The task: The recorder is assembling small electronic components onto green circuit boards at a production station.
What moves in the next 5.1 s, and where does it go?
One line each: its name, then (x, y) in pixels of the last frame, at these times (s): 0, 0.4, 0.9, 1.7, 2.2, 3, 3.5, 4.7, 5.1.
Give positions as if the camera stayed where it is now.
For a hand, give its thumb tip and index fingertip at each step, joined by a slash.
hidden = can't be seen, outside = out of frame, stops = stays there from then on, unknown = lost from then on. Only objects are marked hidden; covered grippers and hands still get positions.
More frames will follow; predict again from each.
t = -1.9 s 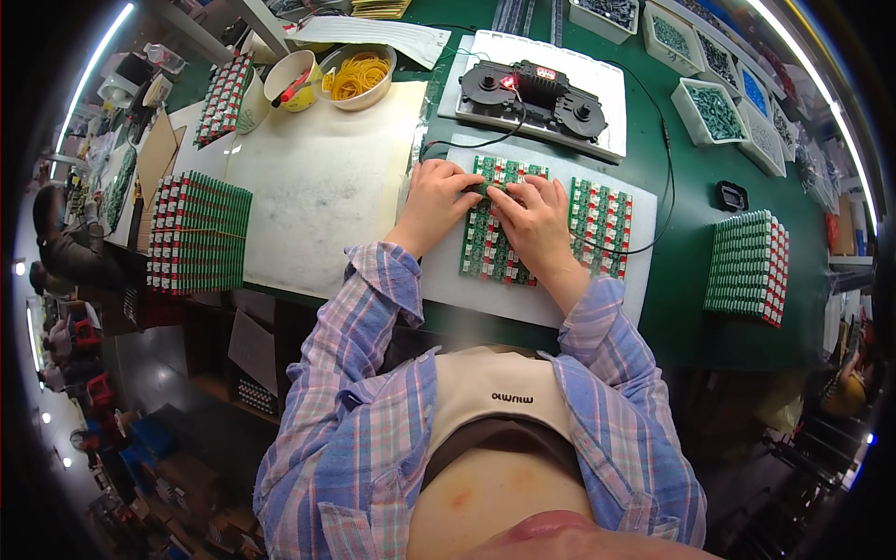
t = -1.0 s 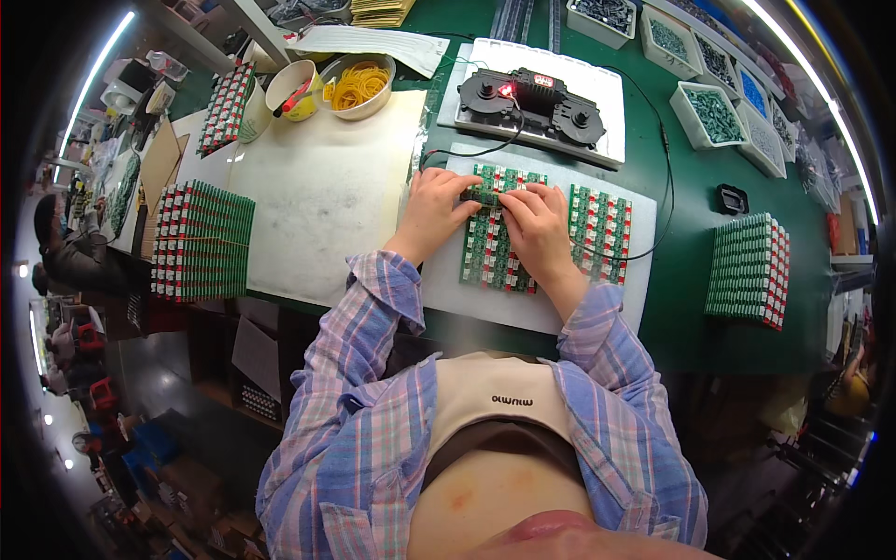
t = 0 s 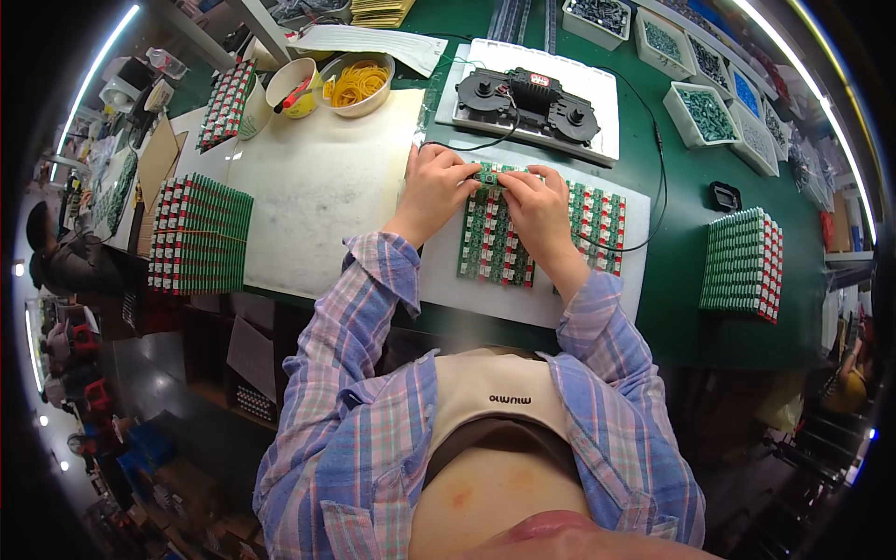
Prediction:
left hand: (473, 183)/(477, 169) (474, 184)/(476, 170) (472, 186)/(476, 173) (473, 187)/(475, 174) (471, 184)/(472, 170) (474, 168)/(478, 155) (472, 171)/(477, 157) (324, 297)/(353, 306) (475, 170)/(478, 158)

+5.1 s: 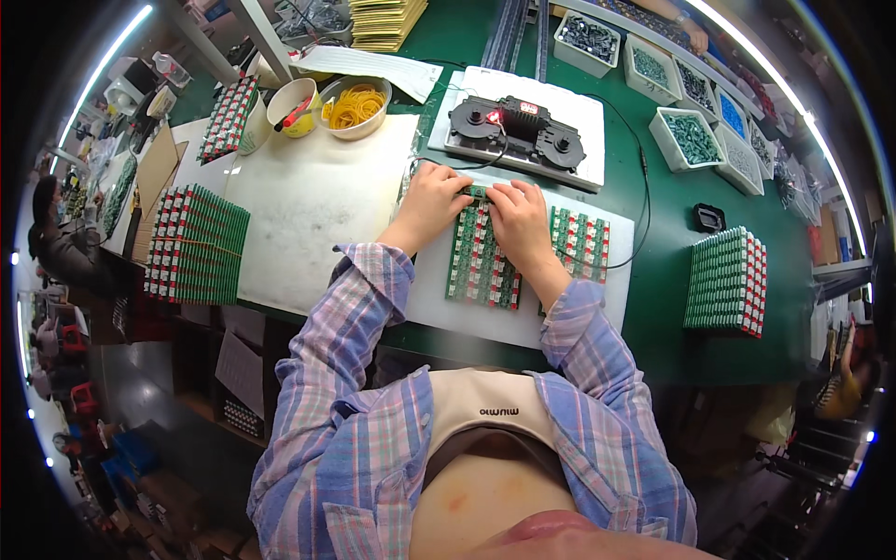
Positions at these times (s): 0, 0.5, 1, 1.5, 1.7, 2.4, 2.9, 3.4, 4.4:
small green test probe board with wires: (477, 190) (475, 192) (490, 171) stops
green circuit board panel with red and white connectors: (487, 252) (487, 252) (487, 252) (487, 252) (494, 242) (499, 246) (491, 248) (492, 247) (423, 243)
green circuit board panel with red and white connectors: (575, 255) (575, 255) (575, 255) (575, 255) (576, 266) (502, 244) (492, 245) (493, 245) (425, 242)
left hand: (465, 195)/(469, 184) (455, 199)/(464, 185) (456, 173)/(465, 159) (444, 264)/(455, 215) (468, 292)/(475, 241) (459, 280)/(457, 254) (446, 274)/(446, 244) (447, 273)/(450, 239) (425, 268)/(430, 223)
right hand: (493, 207)/(489, 191) (486, 199)/(480, 191) (592, 207)/(582, 197) (588, 265)/(602, 248) (591, 272)/(607, 250) (528, 259)/(536, 229) (514, 268)/(520, 237) (515, 276)/(525, 242) (442, 337)/(438, 275)

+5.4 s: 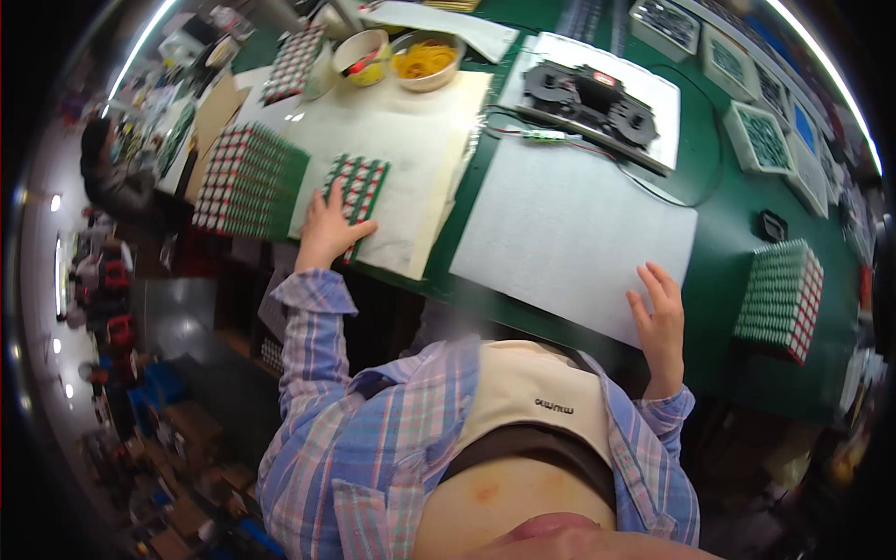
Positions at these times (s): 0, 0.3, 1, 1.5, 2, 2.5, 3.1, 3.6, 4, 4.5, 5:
green circuit board panel with red and white connectors: hidden hidden (800, 285) (827, 285) (612, 206) (553, 251) (566, 252) (523, 219) (533, 222) stops
green circuit board panel with red and white connectors: hidden hidden (808, 288) (832, 289) (619, 208) (558, 249) (572, 251) (633, 263) (629, 254) (610, 243) (606, 242)
left hand: (370, 226)/(334, 183) (362, 228)/(355, 190) (421, 263)/(439, 211) (484, 291)/(511, 250) (566, 226)/(583, 204) (501, 214)/(551, 219) (517, 206)/(559, 214) (500, 193)/(517, 195) (518, 205)/(525, 198) (508, 233)/(513, 191) (510, 279)/(539, 254)
right hand: (633, 298)/(640, 270) (765, 294)/(797, 273) (791, 302)/(806, 278) (818, 311)/(824, 288) (608, 269)/(606, 245) (582, 266)/(599, 228) (593, 277)/(614, 225) (655, 275)/(660, 245) (649, 268)/(657, 240) (630, 256)/(639, 230) (623, 254)/(633, 227)

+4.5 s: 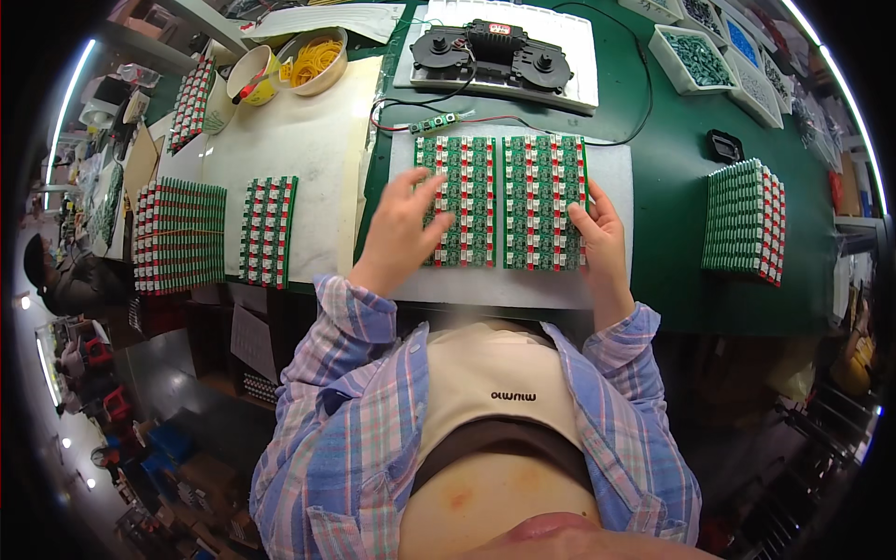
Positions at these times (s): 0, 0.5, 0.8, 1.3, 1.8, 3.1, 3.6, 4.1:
left hand: (435, 214)/(430, 169) (447, 261)/(471, 229) (441, 263)/(459, 240) (499, 278)/(517, 254) (500, 264)/(518, 240) (419, 276)/(419, 245) (417, 274)/(416, 242) (423, 143)/(430, 123)
right hand: (572, 210)/(578, 180) (564, 210)/(572, 178) (582, 214)/(590, 184) (595, 232)/(609, 199) (581, 265)/(586, 230) (653, 197)/(649, 179) (651, 331)/(645, 323) (624, 324)/(631, 323)

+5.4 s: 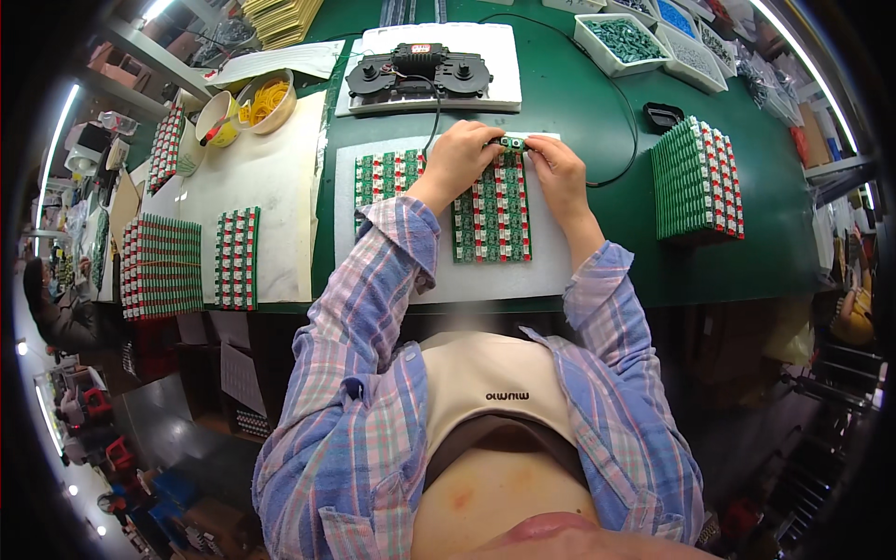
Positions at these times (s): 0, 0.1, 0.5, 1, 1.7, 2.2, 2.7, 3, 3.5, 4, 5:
left hand: (498, 147)/(500, 133) (498, 149)/(500, 135) (498, 152)/(498, 142) (501, 153)/(497, 144) (500, 154)/(499, 142) (500, 153)/(501, 141) (501, 151)/(502, 138) (503, 151)/(507, 139) (502, 165)/(507, 152) stops
right hand: (531, 153)/(526, 141) (531, 155)/(527, 142) (529, 156)/(525, 145) (519, 160)/(521, 145) (531, 158)/(527, 141) (531, 159)/(525, 141) (530, 156)/(525, 144) (533, 155)/(529, 144) (532, 167)/(528, 158) stops

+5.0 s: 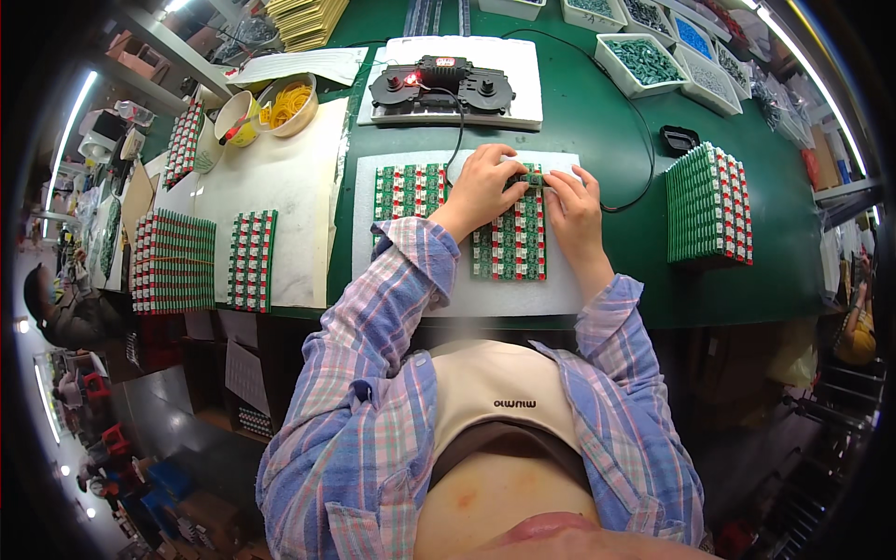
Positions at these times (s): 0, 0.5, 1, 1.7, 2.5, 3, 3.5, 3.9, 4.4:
small green test probe board with wires: (532, 178) (531, 179) (536, 177) (534, 192) (535, 193) (534, 193) (534, 195) (533, 194) (537, 204)
left hand: (523, 183)/(523, 171) (522, 183)/(523, 170) (524, 183)/(530, 171) (522, 199)/(528, 186) (522, 200)/(525, 187) (522, 201)/(525, 186) (522, 198)/(526, 186) (525, 198)/(528, 184) (525, 208)/(530, 195)
right hand: (552, 194)/(546, 177) (552, 193)/(545, 179) (554, 189)/(551, 177) (551, 205)/(548, 193) (548, 207)/(546, 190) (551, 208)/(547, 192) (551, 208)/(547, 192) (553, 207)/(548, 194) (555, 216)/(551, 205)

